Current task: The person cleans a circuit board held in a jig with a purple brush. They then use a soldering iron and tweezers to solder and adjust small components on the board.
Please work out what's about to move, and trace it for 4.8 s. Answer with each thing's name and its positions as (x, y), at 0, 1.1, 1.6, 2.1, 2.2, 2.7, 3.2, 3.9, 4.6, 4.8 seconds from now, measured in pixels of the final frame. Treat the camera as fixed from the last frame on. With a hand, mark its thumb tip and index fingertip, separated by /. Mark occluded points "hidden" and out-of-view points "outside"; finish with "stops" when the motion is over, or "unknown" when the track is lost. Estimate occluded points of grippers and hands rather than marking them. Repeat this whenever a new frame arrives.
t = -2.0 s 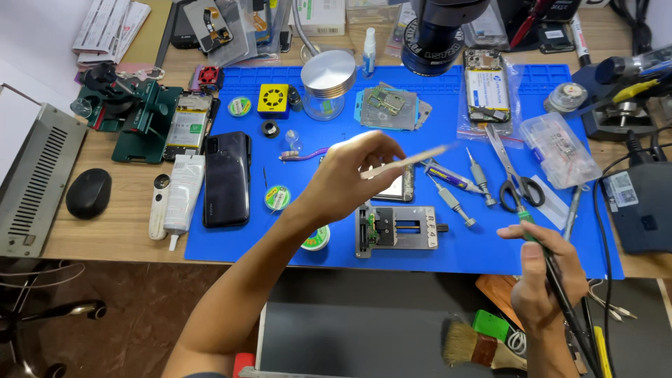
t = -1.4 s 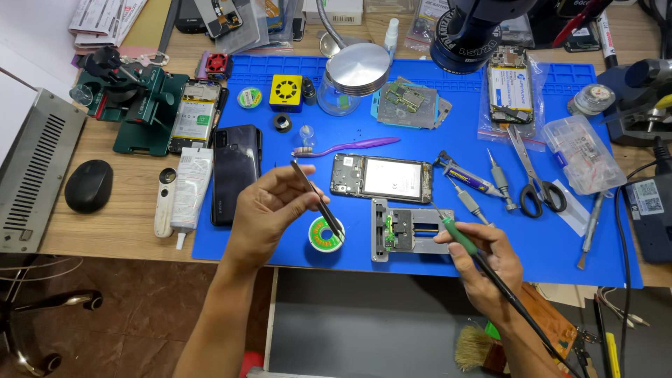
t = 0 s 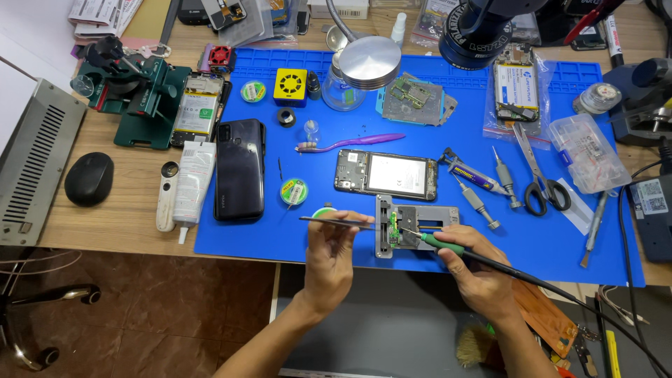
soldering iron with green and black handle: (462, 252) (451, 257) (446, 259) stops
right hand: (444, 252)/(438, 237) (430, 256)/(425, 241) (426, 259)/(421, 244) stops

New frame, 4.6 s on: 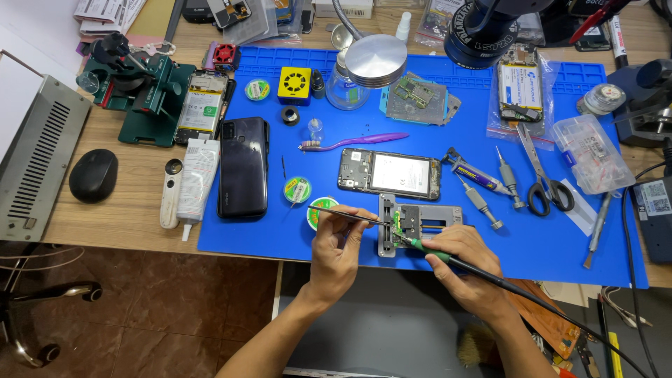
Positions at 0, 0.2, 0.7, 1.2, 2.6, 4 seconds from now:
soldering iron with green and black handle: (449, 258) (449, 258) (449, 258) (450, 258) (465, 255) (468, 259)
right hand: (428, 258)/(424, 244) (428, 258)/(424, 244) (429, 258)/(425, 245) (430, 258)/(424, 244) (443, 253)/(440, 238) (444, 254)/(440, 237)

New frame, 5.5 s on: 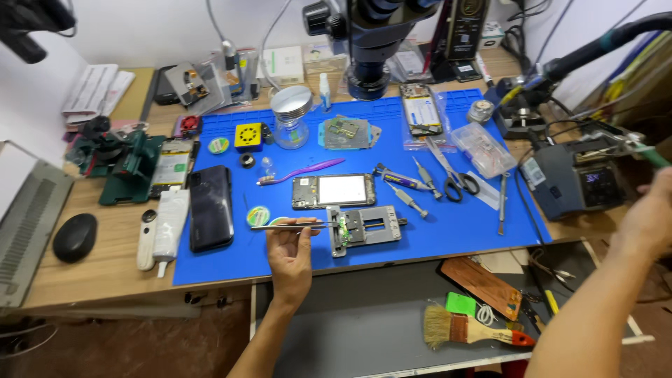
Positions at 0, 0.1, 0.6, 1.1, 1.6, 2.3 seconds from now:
right hand: (668, 171)/(647, 182) outside/(656, 176) (665, 153)/(651, 161) (500, 188)/(494, 191) (366, 114)/(370, 108) (347, 150)/(346, 108)

